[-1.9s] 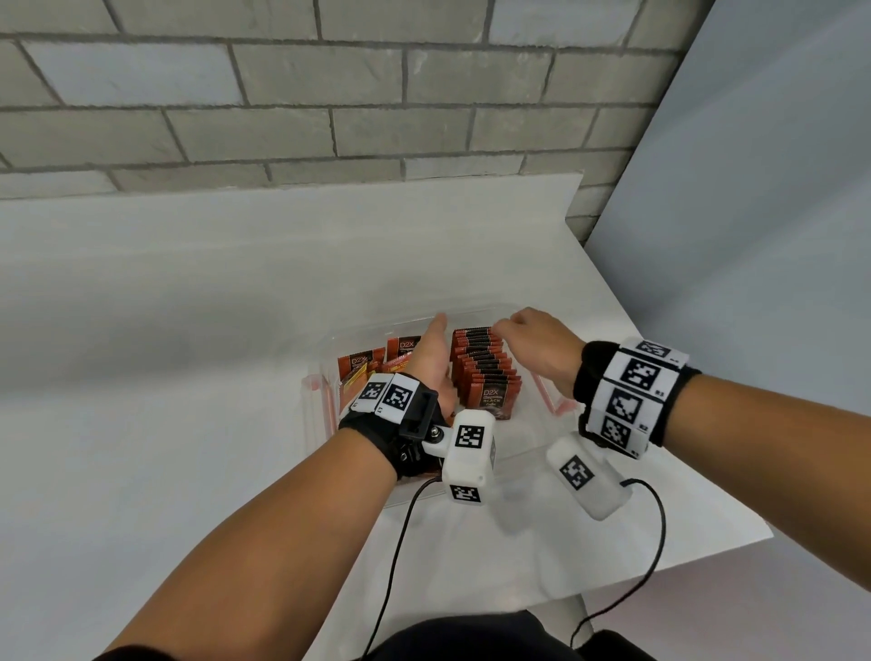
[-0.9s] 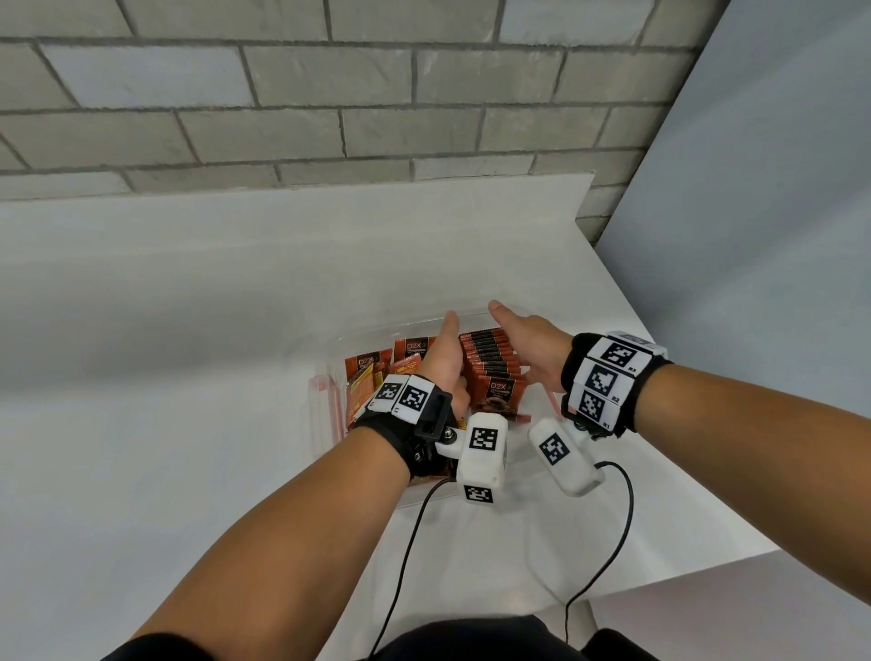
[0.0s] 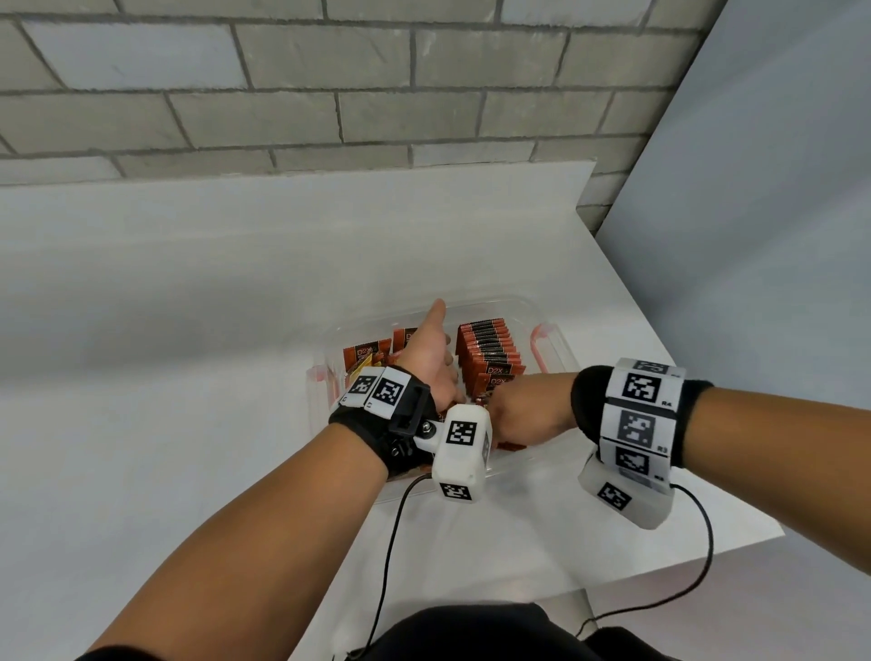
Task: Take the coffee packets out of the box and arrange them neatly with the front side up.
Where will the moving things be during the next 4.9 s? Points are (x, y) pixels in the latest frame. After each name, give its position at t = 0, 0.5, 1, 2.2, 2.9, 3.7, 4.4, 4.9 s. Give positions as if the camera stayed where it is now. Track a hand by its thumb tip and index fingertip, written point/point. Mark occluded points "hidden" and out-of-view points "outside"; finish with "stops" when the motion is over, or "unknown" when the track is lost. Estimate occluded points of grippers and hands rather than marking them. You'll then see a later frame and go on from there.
orange coffee packet: hidden (497, 408) (497, 430) (497, 392) (482, 379) (499, 395) stops
left hand: (448, 302)/(447, 343) (452, 306)/(453, 342) (457, 310)/(458, 349) (457, 319)/(460, 355) (458, 323)/(464, 357) (468, 327)/(488, 368) stops
right hand: (486, 431)/(510, 447) (482, 444)/(480, 447) (499, 426)/(526, 439) (485, 446)/(492, 420) (504, 399)/(484, 379) (505, 377)/(519, 373) (516, 368)/(508, 369) (515, 362)/(507, 365)

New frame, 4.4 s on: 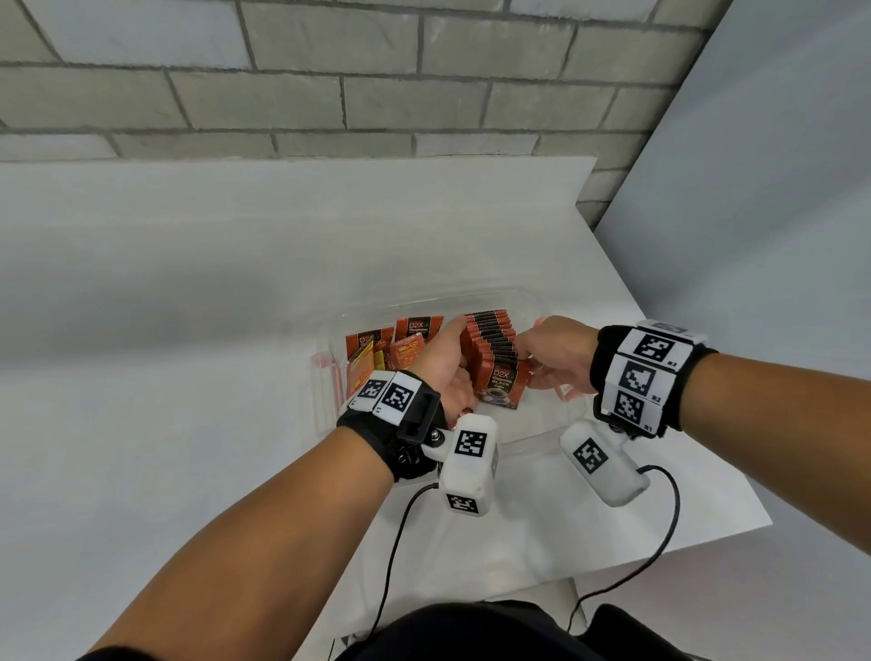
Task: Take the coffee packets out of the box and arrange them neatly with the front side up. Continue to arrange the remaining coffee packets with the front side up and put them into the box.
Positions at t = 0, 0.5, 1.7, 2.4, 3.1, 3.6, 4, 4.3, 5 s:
upright row of coffee packets: (495, 357) (497, 357) (498, 356) (510, 378) stops
bunch of orange coffee packets: hidden hidden hidden (398, 408) (378, 419) (375, 426) (375, 428) (393, 409) (447, 307)
left hand: (476, 319)/(487, 362) (478, 318)/(488, 356) (482, 318)/(484, 345) (280, 345)/(291, 347) (317, 387)/(314, 365) (317, 385)/(313, 363) (317, 385)/(313, 363) (299, 364)/(300, 358) (444, 283)/(468, 284)
right hand: (518, 358)/(510, 359) (517, 353)/(509, 356) (515, 356)/(510, 346) (433, 390)/(453, 382) (374, 434)/(386, 403) (369, 448)/(355, 413) (378, 453)/(374, 431) (390, 405)/(377, 368) (462, 302)/(433, 273)

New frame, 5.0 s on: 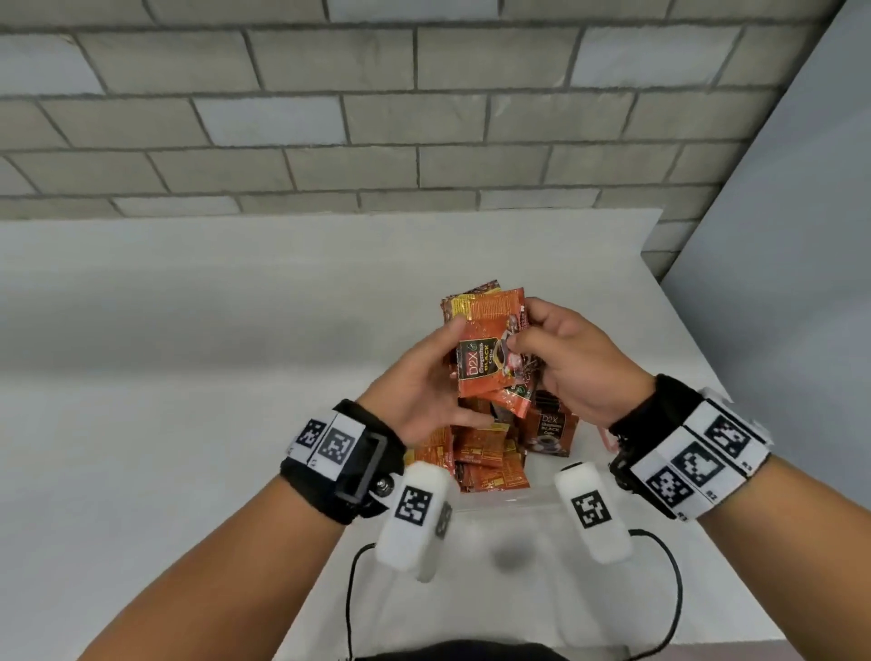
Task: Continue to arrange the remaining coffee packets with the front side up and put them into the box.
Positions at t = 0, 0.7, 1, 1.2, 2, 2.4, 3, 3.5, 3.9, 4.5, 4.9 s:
bunch of orange coffee packets: (489, 346) (495, 359) (495, 360) (487, 354) (477, 353) (479, 349) (471, 334) (476, 343) (492, 345) (496, 355) (487, 350)
left hand: (480, 325)/(509, 327) (498, 353)/(522, 345) (491, 333)/(521, 347) (481, 339)/(502, 340) (495, 373)/(495, 342) (471, 350)/(478, 338) (481, 354)/(486, 324) (473, 349)/(479, 337) (492, 363)/(490, 338) (497, 359)/(490, 339) (486, 350)/(482, 331)
right hand: (504, 343)/(479, 316) (523, 358)/(518, 295) (515, 373)/(505, 324) (526, 359)/(526, 349) (510, 341)/(506, 313) (530, 354)/(520, 315) (513, 349)/(507, 352) (530, 349)/(526, 341) (539, 344)/(536, 332) (537, 349)/(533, 341) (524, 364)/(515, 344)

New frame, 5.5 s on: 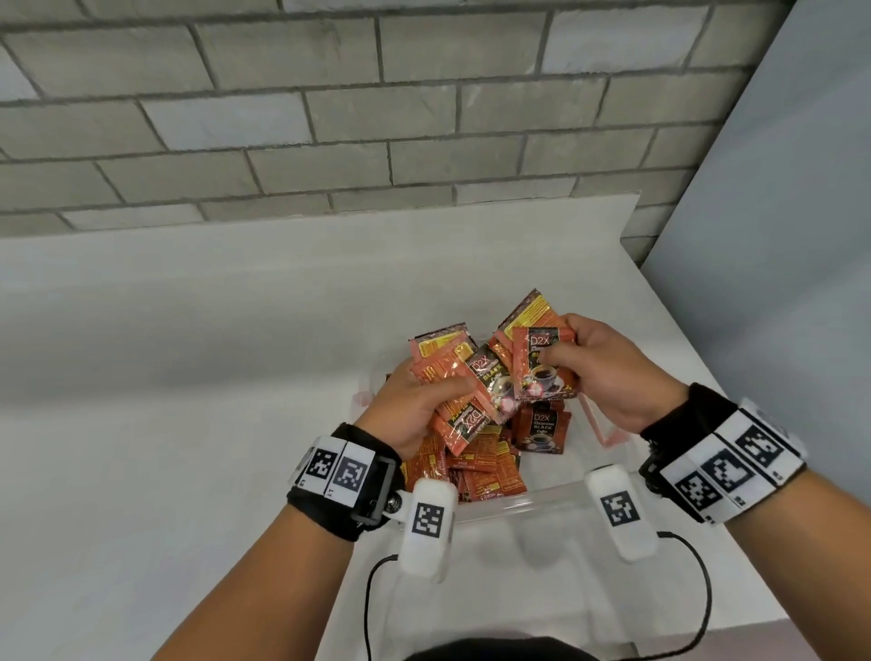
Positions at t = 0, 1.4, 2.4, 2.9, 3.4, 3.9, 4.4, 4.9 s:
bunch of orange coffee packets: (483, 373) (517, 379) (487, 366) (494, 380) (505, 372) (485, 394) (443, 382) (407, 391)
orange coffee packet: hidden hidden hidden hidden hidden (496, 399) (517, 389) (540, 445)
left hand: (481, 381)/(474, 361) (501, 381)/(518, 358) (517, 381)/(525, 357) (515, 354)/(525, 354) (534, 344)/(551, 338) (494, 403)/(504, 397) (471, 378)/(469, 339) (424, 376)/(428, 350)
right hand: (537, 358)/(528, 345) (533, 363)/(521, 351) (486, 375)/(464, 346) (480, 450)/(463, 279) (487, 429)/(485, 281) (461, 445)/(463, 317) (529, 365)/(519, 355) (550, 421)/(552, 426)

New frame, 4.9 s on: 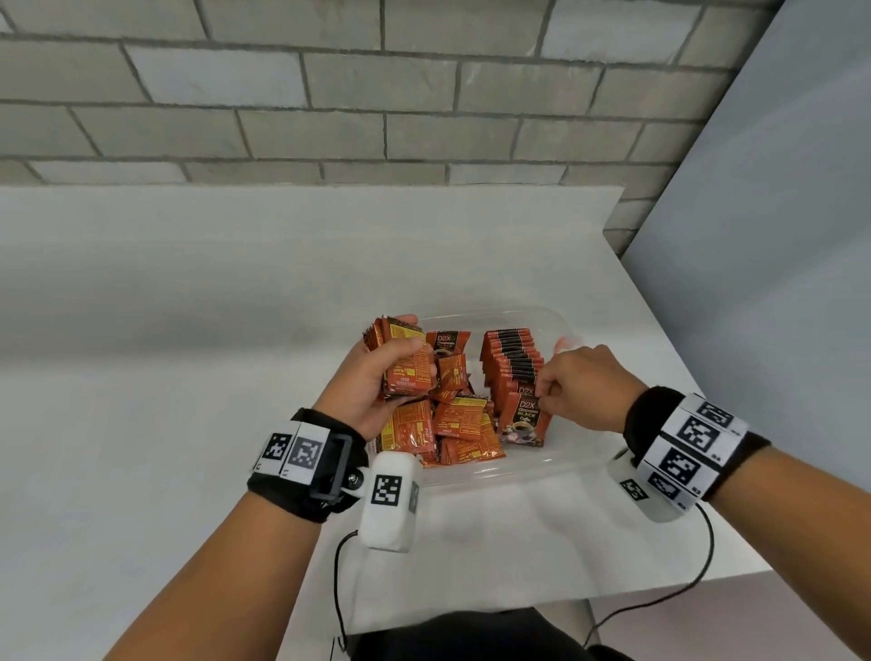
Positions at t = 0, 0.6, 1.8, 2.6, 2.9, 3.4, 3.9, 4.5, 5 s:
bunch of orange coffee packets: (401, 356) (406, 360) (447, 367) (446, 363) (453, 369) (411, 357) (413, 362) (433, 365) (445, 364)
orange coffee packet: hidden hidden (455, 368) (469, 363) (489, 378) (532, 411) (524, 411) (535, 409) (535, 409)
orange coffee packet: hidden hidden hidden hidden hidden (417, 362) (418, 367) (443, 371) (502, 328)
left hand: (419, 340)/(423, 317) (427, 343)/(430, 323) (462, 362)/(468, 341) (459, 367)/(467, 317) (479, 378)/(484, 322) (434, 341)/(435, 310) (440, 341)/(437, 314) (447, 355)/(455, 340) (437, 317)/(478, 335)
right hand: (534, 393)/(536, 398) (544, 405)/(545, 403) (495, 352)/(496, 332) (497, 355)/(501, 328) (494, 346)/(482, 319) (548, 398)/(546, 401) (544, 398)/(544, 400) (517, 364)/(523, 355) (505, 333)/(520, 327)

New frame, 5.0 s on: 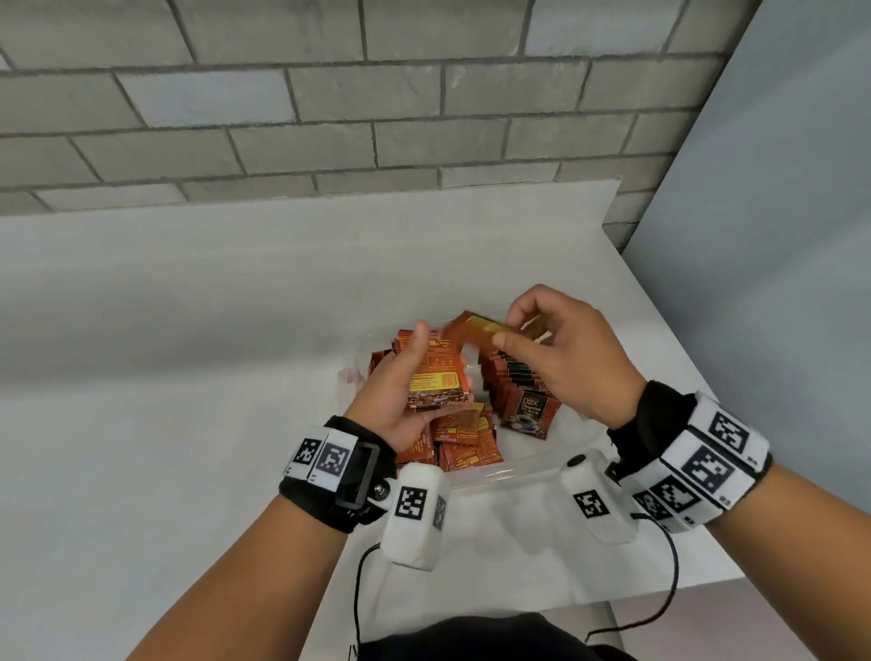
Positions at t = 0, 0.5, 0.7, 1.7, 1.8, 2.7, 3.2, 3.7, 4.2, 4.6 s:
bunch of orange coffee packets: (434, 371) (446, 364) (445, 367) (428, 372) (428, 373) (462, 377) (431, 355) (443, 351) (428, 351) (408, 357)
orange coffee packet: (486, 333) (486, 364) (499, 380) (523, 412) (523, 413) (532, 418) (532, 418) (532, 418) (532, 418) hidden
orange coffee packet: hidden hidden hidden (431, 376) (431, 377) (469, 379) (461, 358) (487, 341) (509, 369) (522, 414)
left hand: (424, 324)/(467, 340) (471, 378)/(469, 323) (478, 379)/(476, 329) (448, 374)/(451, 341) (450, 374)/(453, 344) (483, 360)/(486, 336) (461, 353)/(459, 313) (480, 345)/(474, 308) (464, 340)/(452, 307) (430, 335)/(428, 315)
right hand: (493, 337)/(506, 331) (501, 333)/(488, 299) (512, 348)/(499, 342) (550, 394)/(549, 404) (546, 397)/(547, 403) (481, 364)/(474, 327) (481, 382)/(478, 359) (501, 337)/(485, 310) (528, 359)/(520, 349) (533, 416)/(520, 410)

